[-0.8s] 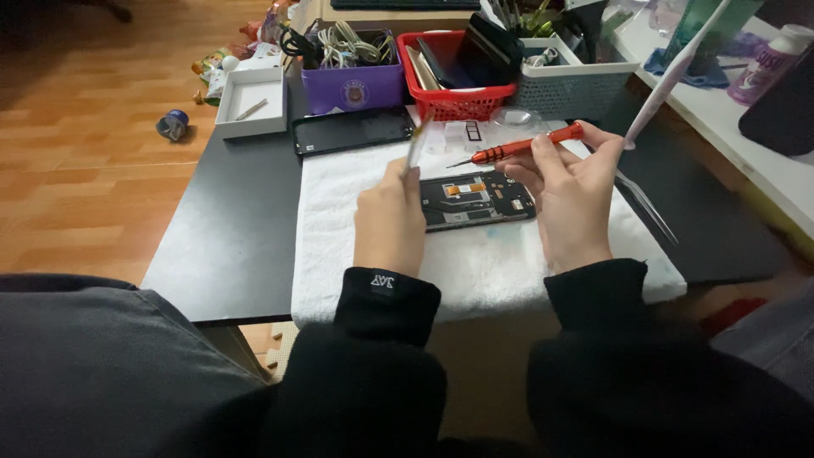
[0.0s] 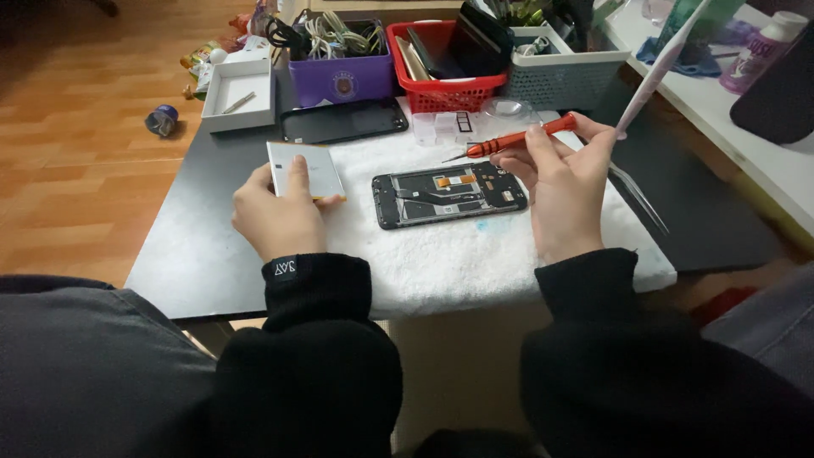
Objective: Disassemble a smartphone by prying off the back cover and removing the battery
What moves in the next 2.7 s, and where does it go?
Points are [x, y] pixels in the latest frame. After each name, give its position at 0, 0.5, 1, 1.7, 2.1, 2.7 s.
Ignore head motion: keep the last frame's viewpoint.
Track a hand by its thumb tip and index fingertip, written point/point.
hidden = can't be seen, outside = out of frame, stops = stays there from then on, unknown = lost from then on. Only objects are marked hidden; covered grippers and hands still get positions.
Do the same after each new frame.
red precision screwdriver: [514, 140] [516, 140] [518, 141] [564, 142] [601, 100] [553, 117]
left hand: [304, 159]/[289, 166] [304, 165]/[273, 163] [309, 186]/[274, 179] [462, 225]/[397, 117] [450, 220]/[395, 134] [445, 227]/[401, 144]
right hand: [537, 127]/[572, 114] [537, 128]/[572, 114] [539, 128]/[572, 115] [573, 139]/[618, 137] [605, 102]/[661, 77] [554, 119]/[601, 80]

